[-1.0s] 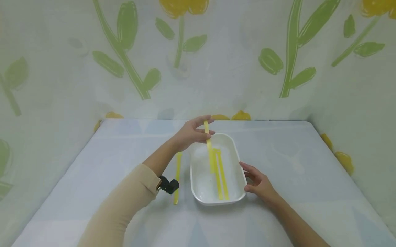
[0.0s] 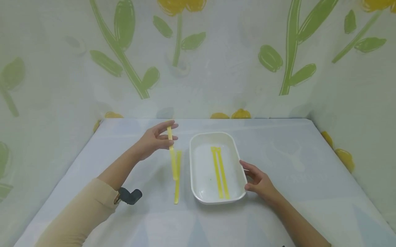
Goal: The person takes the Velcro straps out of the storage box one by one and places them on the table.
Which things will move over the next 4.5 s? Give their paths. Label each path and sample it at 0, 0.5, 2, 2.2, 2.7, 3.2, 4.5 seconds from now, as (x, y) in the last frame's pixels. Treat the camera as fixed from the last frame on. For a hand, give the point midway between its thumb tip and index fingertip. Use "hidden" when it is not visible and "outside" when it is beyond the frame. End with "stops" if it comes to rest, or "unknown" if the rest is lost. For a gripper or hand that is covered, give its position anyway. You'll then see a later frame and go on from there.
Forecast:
yellow Velcro strap: hidden (162, 162) (166, 176) (166, 176) (168, 177) stops

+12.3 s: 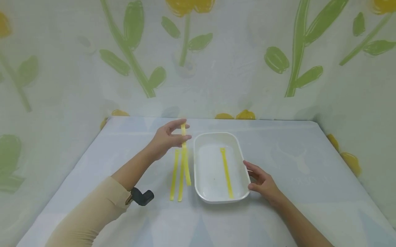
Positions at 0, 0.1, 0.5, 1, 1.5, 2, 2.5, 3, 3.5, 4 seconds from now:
yellow Velcro strap: hidden (179, 155) (162, 164) (159, 176) (162, 177) (165, 177) (164, 177) (166, 175) stops

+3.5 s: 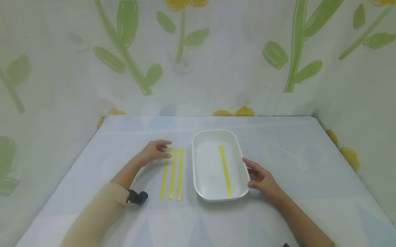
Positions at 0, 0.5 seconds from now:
left hand: (169, 150) (178, 141)

